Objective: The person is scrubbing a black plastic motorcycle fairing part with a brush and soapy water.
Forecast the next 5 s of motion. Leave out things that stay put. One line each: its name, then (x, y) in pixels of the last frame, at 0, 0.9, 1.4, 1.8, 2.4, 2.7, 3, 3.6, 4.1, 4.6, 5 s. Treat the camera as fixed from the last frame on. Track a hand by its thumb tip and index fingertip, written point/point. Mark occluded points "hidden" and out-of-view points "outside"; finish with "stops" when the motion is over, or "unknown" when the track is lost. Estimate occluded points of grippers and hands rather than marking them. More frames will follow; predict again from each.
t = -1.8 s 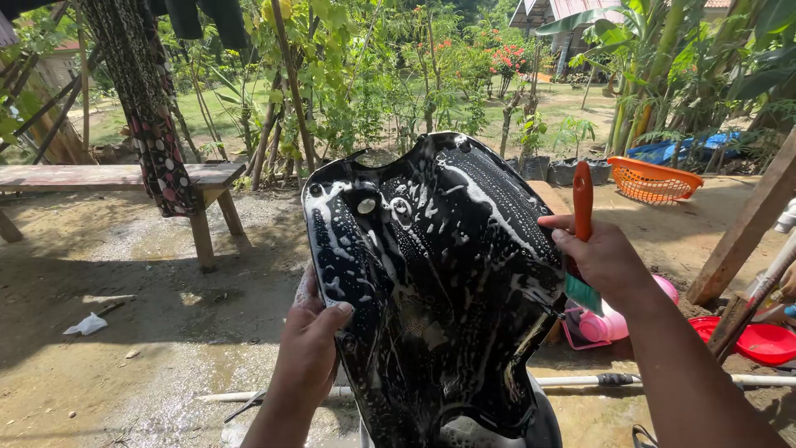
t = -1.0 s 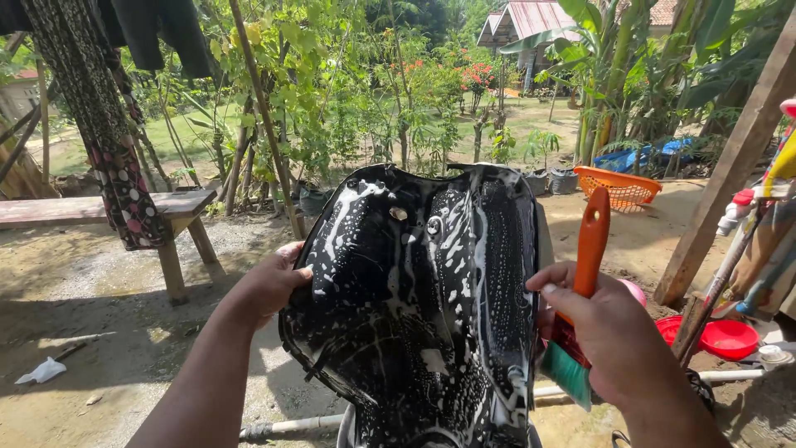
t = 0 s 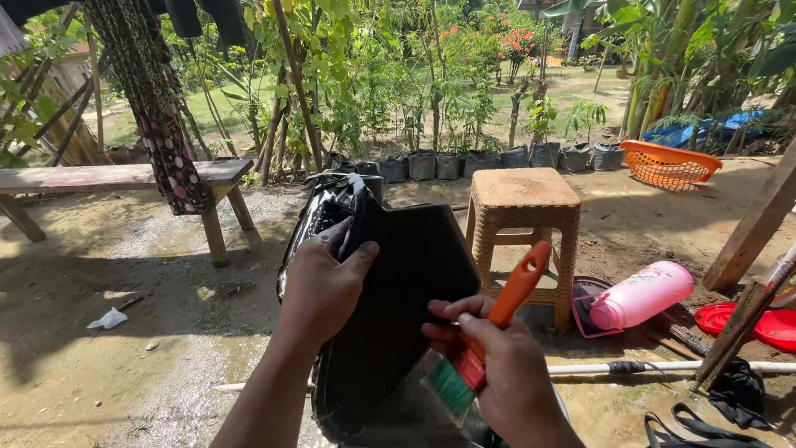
black plastic motorcycle fairing: (379, 299) (382, 296) (371, 309) (377, 301) (381, 289) (377, 302) (354, 309) (357, 318) (462, 342) (476, 375) (473, 397)
orange-handled brush with green bristles: (488, 333) (477, 367) (411, 235) (433, 215) (529, 423) (515, 440) (510, 437) outside outside outside outside
left hand: (374, 247)/(371, 241) (346, 248)/(316, 232) (334, 281)/(271, 245) (371, 378)/(362, 365) (337, 353)/(351, 362) (336, 356)/(347, 363) (326, 362)/(332, 371) (324, 364)/(336, 367) (346, 353)/(360, 355) (344, 361)/(364, 372) (338, 378)/(359, 381)
right hand: (468, 317)/(456, 312) (442, 372)/(456, 354) (381, 269)/(405, 240) (403, 243)/(424, 207) (513, 410)/(516, 430) outside (494, 429)/(494, 423) outside/(447, 440) outside outside outside

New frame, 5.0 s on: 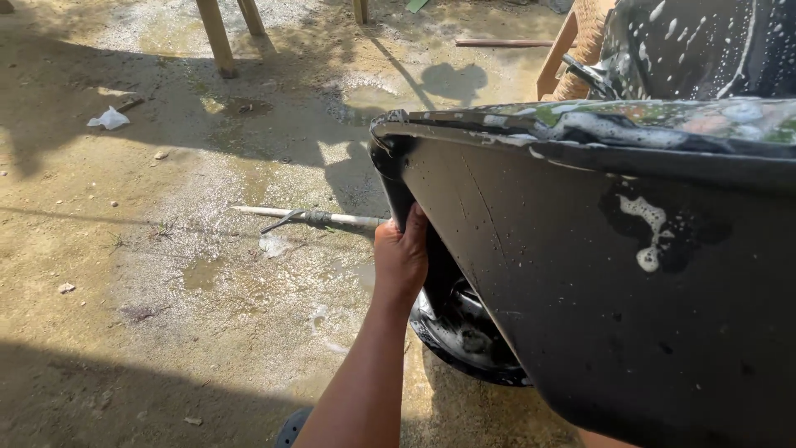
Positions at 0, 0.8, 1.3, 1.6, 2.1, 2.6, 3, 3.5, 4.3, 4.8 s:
black plastic motorcycle fairing: (585, 249) (572, 216) (586, 162) (588, 162) (584, 140) (578, 147) stops
orange-handled brush with green bristles: (471, 307) (478, 307) (482, 295) (474, 298) (468, 322) (533, 316) (485, 287) (476, 289) (476, 288) (484, 306)
left hand: (421, 205)/(436, 215) (438, 187)/(451, 201) (479, 151)/(475, 177) (479, 146)/(478, 182) (470, 140)/(466, 180) (465, 147)/(470, 179) (462, 147)/(467, 176) stops
right hand: (470, 318)/(475, 311) (468, 311)/(465, 312) (477, 303)/(470, 304) (469, 303)/(464, 307) (466, 330)/(467, 331) (530, 325)/(531, 329) (470, 288)/(468, 284) (457, 292)/(454, 292) (464, 288)/(470, 282) (491, 315)/(483, 321)

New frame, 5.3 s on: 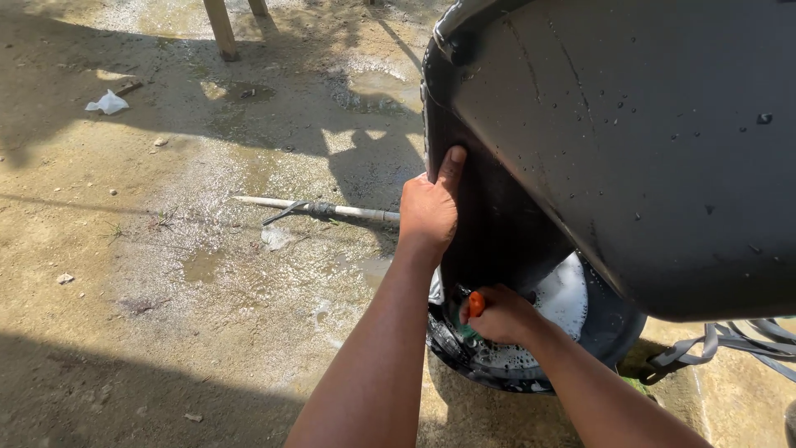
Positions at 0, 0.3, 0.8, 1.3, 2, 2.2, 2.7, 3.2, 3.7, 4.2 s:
black plastic motorcycle fairing: (591, 156) (591, 158) (597, 155) (577, 140) (580, 140) (578, 142) (569, 135) (557, 133) stops
orange-handled brush with green bristles: (473, 311) (472, 311) (474, 301) (494, 300) (494, 307) (480, 317) (488, 309) (491, 307) (487, 308) (482, 311)
left hand: (462, 148)/(463, 179) (463, 149)/(463, 179) (450, 150)/(457, 178) (436, 145)/(444, 183) (436, 149)/(441, 189) (435, 150)/(440, 193) (424, 147)/(434, 185) (410, 150)/(429, 181) stops
right hand: (471, 319)/(467, 322) (474, 327)/(468, 329) (457, 300)/(454, 293) (474, 297)/(480, 292) (475, 303)/(479, 296) (466, 306)/(465, 312) (474, 300)/(476, 296) (475, 298)/(479, 299) (471, 300)/(476, 298) (453, 299)/(467, 299)

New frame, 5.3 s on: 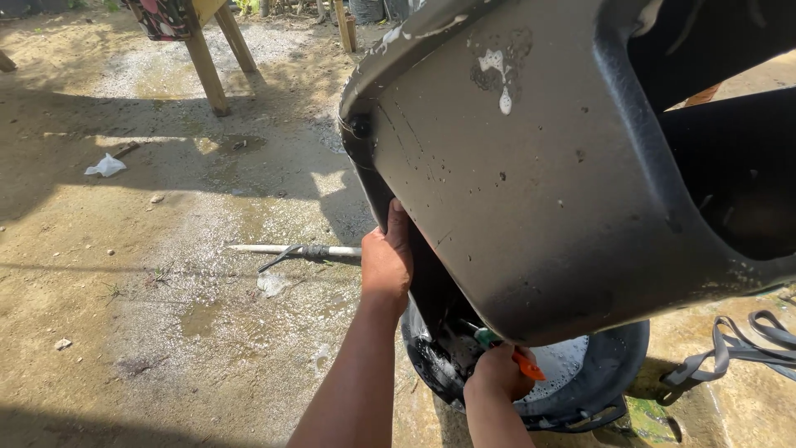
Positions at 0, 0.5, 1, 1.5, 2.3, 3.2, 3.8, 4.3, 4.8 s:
black plastic motorcycle fairing: (547, 174) (536, 176) (530, 184) (523, 190) (519, 213) (556, 166) (525, 163) stops
orange-handled brush with green bristles: (512, 355) (508, 362) (477, 361) (451, 361) hidden (497, 349) (482, 346) (462, 346) (467, 332)
left hand: (399, 199)/(414, 230) (391, 203)/(412, 231) (390, 202)/(409, 233) (384, 213)/(408, 240) (377, 251)/(400, 253) (425, 184)/(435, 225) (391, 197)/(417, 226) (388, 198)/(412, 235) (392, 203)/(414, 238)
right hand: (512, 337)/(507, 338) (484, 328)/(493, 332) (459, 333)/(464, 325) (475, 327)/(476, 320) (490, 340)/(491, 335) (494, 336)/(494, 335) (459, 337)/(471, 332) (456, 342)/(453, 338) (461, 334)/(465, 326)

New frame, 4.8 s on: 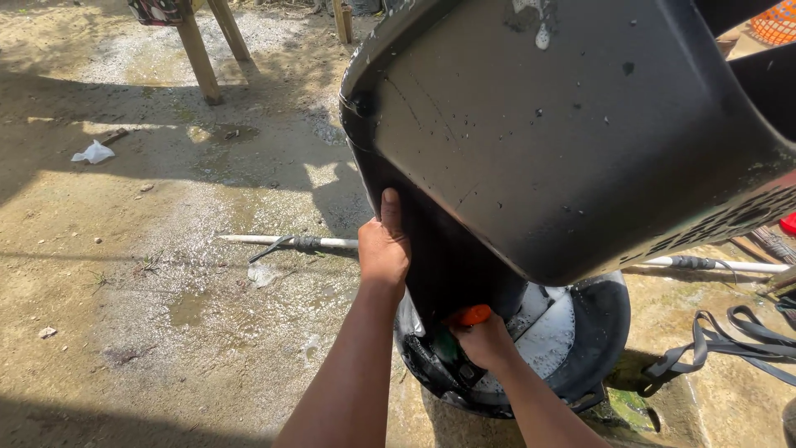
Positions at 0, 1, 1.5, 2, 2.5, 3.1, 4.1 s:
black plastic motorcycle fairing: (529, 156) (529, 163) (533, 159) (538, 162) (541, 168) stops
orange-handled brush with green bristles: (463, 324) (468, 327) (465, 329) (467, 338) (457, 343) (490, 337) (484, 349)
right hand: (457, 325)/(462, 317) (457, 325)/(453, 315) (474, 343)/(469, 348) (468, 351)/(460, 355) (451, 340)/(446, 338) (488, 349)/(482, 350) (470, 354)/(465, 354)

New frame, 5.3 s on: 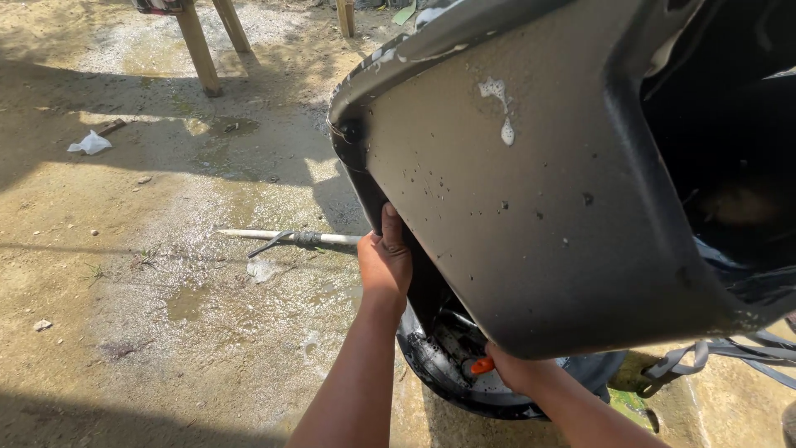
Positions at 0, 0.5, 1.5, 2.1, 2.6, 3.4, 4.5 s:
black plastic motorcycle fairing: (541, 180) (531, 180) (527, 182) (524, 175) (540, 185) (539, 184) (530, 194)
orange-handled brush with green bristles: (483, 365) (483, 349) hidden (556, 337) (526, 346) (478, 361) hidden
right hand: (493, 362)/(489, 360) (505, 345)/(509, 340) (551, 299)/(539, 298) (518, 319)/(519, 320) (543, 325)/(520, 316) (490, 319)/(509, 312) (457, 314)/(459, 317)

